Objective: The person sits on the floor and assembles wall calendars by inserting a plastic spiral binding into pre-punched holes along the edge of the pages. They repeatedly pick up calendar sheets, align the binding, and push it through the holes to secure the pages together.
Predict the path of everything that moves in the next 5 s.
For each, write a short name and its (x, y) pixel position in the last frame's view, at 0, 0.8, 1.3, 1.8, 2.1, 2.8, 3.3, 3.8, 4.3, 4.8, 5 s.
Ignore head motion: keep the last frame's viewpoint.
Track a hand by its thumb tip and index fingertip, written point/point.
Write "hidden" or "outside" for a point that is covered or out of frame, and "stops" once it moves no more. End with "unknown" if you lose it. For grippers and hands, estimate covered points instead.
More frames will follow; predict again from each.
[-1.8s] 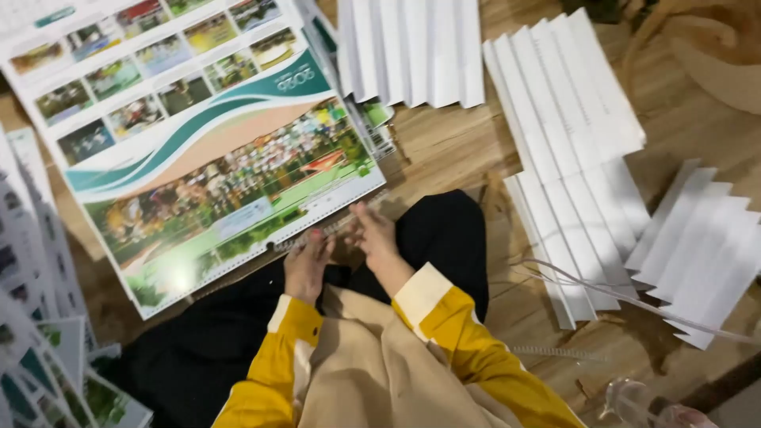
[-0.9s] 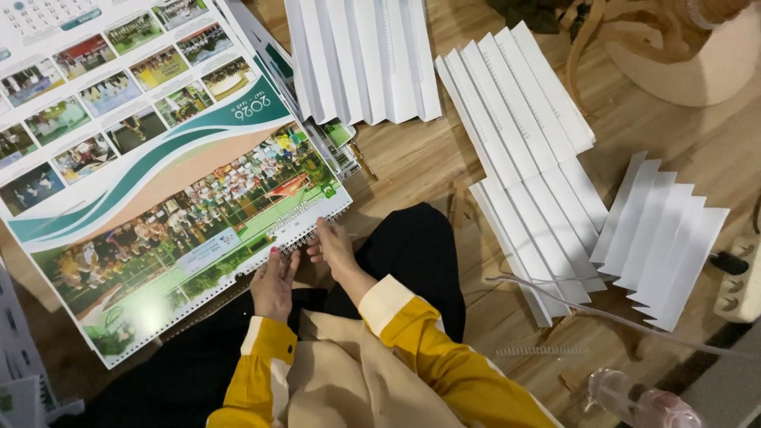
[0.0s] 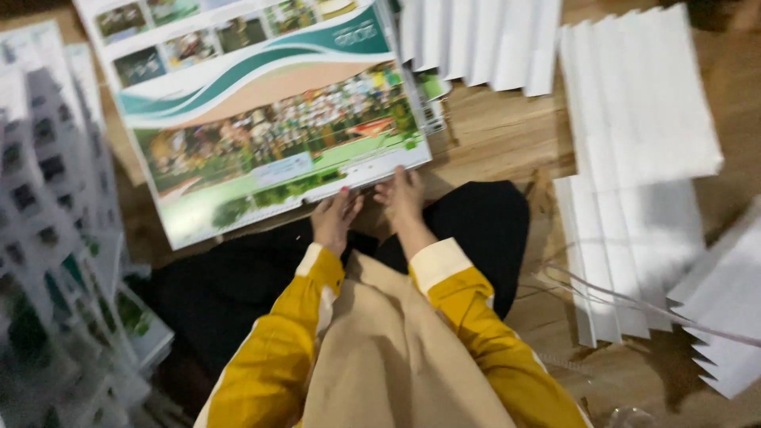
2026 wall calendar: (262, 107) (282, 127) stops
left hand: (347, 187)/(341, 193) (347, 187)/(350, 196) (351, 194)/(356, 199) (352, 192)/(358, 199) (350, 187)/(356, 195) (349, 187)/(357, 194) (349, 181)/(348, 191) stops

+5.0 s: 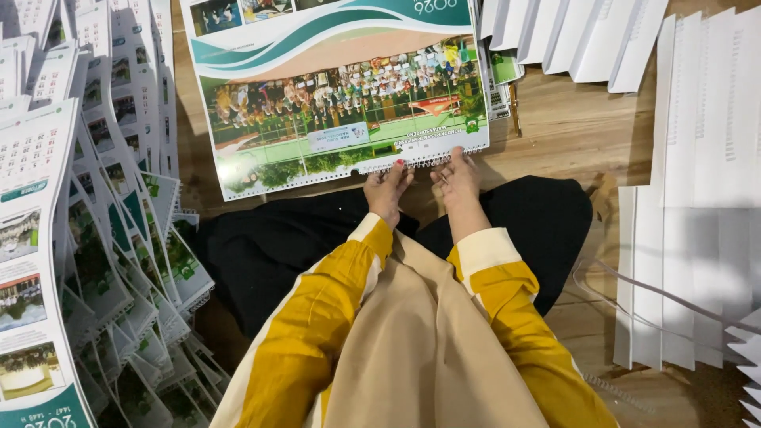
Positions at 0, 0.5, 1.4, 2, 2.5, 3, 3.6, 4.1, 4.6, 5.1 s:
left hand: (401, 160)/(392, 169) (398, 162)/(392, 170) (401, 162)/(394, 168) (400, 161)/(392, 168) (396, 159)/(387, 170) (393, 161)/(384, 172) (380, 167)/(375, 173) (378, 167)/(371, 172) stops
right hand: (457, 146)/(452, 154) (462, 145)/(460, 153) (464, 145)/(462, 155) (462, 143)/(457, 153) (457, 148)/(453, 156) (459, 148)/(458, 156) stops

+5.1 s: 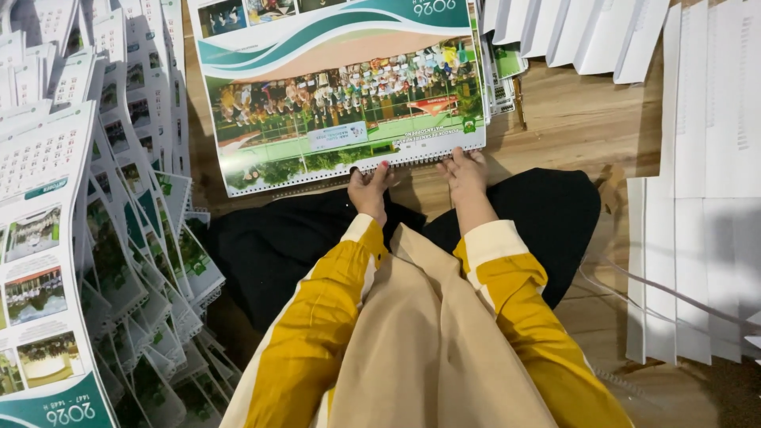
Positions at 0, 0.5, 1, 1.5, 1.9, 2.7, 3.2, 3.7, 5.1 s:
2026 wall calendar: (338, 88) (337, 88) (341, 84) (343, 76) (342, 70) stops
left hand: (385, 163)/(372, 168) (393, 161)/(384, 166) (394, 155)/(384, 160) (407, 154)/(392, 166) (408, 153)/(391, 169) (388, 157)/(382, 167) (391, 163)/(383, 165) (392, 158)/(383, 162) (358, 158)/(356, 173)
right hand: (458, 148)/(468, 151) (461, 147)/(470, 153) (470, 143)/(476, 148) (468, 143)/(472, 148) (469, 141)/(469, 145) (467, 140)/(473, 149) (471, 145)/(478, 147) (437, 149)/(449, 154) (490, 134)/(493, 132)

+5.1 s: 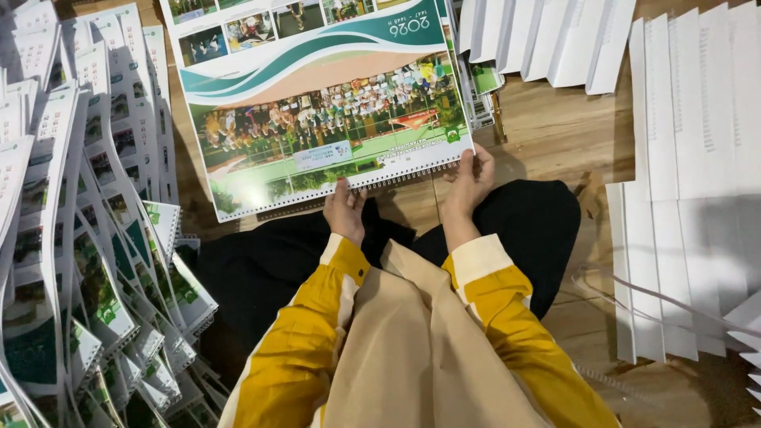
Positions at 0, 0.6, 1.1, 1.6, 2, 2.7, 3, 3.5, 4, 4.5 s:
2026 wall calendar: (317, 97) (307, 94) (291, 88) (310, 88) (314, 65) (324, 5) outside outside (335, 98) (335, 98)
white spiral binding: (410, 174) (407, 165) (368, 124) (419, 128) (430, 140) (444, 121) (453, 105) (461, 112) stops
white spiral binding: hidden hidden hidden hidden (563, 19) (563, 19) outside (604, 31) (433, 146) (369, 200)
left hand: (343, 179)/(343, 193) (328, 184)/(323, 196) (326, 179)/(324, 184) (342, 173)/(337, 186) (338, 174)/(342, 179) (326, 175)/(329, 180) (336, 180)/(343, 185) (333, 185)/(339, 191) (359, 214)/(350, 197) (351, 208)/(351, 197)
right hand: (469, 150)/(472, 148) (439, 142)/(461, 131) (385, 120)/(419, 71) (430, 111)/(469, 85) (469, 129)/(495, 118) (536, 9)/(545, 10) outside/(532, 7) outside (420, 151)/(428, 141) (369, 215)/(374, 215)

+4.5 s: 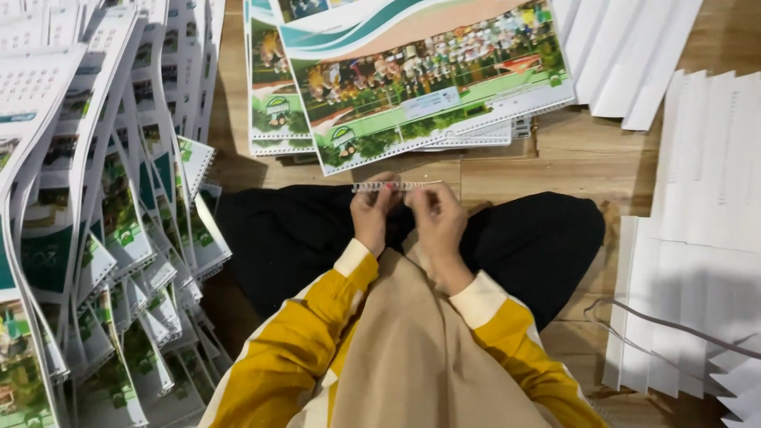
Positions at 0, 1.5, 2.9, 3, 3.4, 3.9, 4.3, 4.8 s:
white spiral binding: (395, 187) (439, 178) (393, 177) stops
left hand: (389, 185)/(390, 175) (425, 184)/(422, 165) (360, 167)/(360, 179) (355, 170)/(356, 182) (348, 171)/(352, 179) (344, 173)/(349, 181) stops
right hand: (416, 189)/(419, 191) (408, 167)/(416, 155) (415, 157)/(415, 169) (410, 159)/(411, 170) stops

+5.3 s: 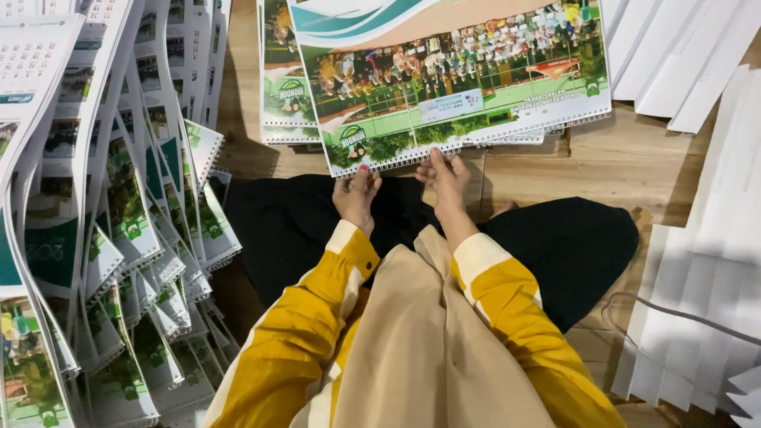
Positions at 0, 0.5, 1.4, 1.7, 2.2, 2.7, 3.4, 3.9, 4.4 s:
2026 wall calendar: (452, 71) (450, 70) (450, 57) (418, 46) (401, 15) (367, 31) (134, 87) (78, 115) (27, 141)
white spiral binding: (548, 127) (546, 130) (554, 135) (503, 170) (461, 180) (413, 232) hidden hidden hidden
white spiral binding: (398, 164) (396, 166) (401, 166) (350, 181) (315, 172) (222, 145) hidden hidden hidden
left hand: (364, 169)/(358, 173) (363, 166)/(360, 177) (338, 165)/(339, 178) (405, 167)/(393, 176) (400, 168)/(372, 164) (319, 183)/(289, 170) outside unknown
right hand: (433, 150)/(435, 158) (438, 147)/(442, 156) (450, 150)/(457, 154) (408, 183)/(415, 195) (517, 144)/(550, 133) (494, 179)/(505, 180) (495, 166)/(501, 160) (552, 142)/(552, 131) (548, 141)/(548, 133)

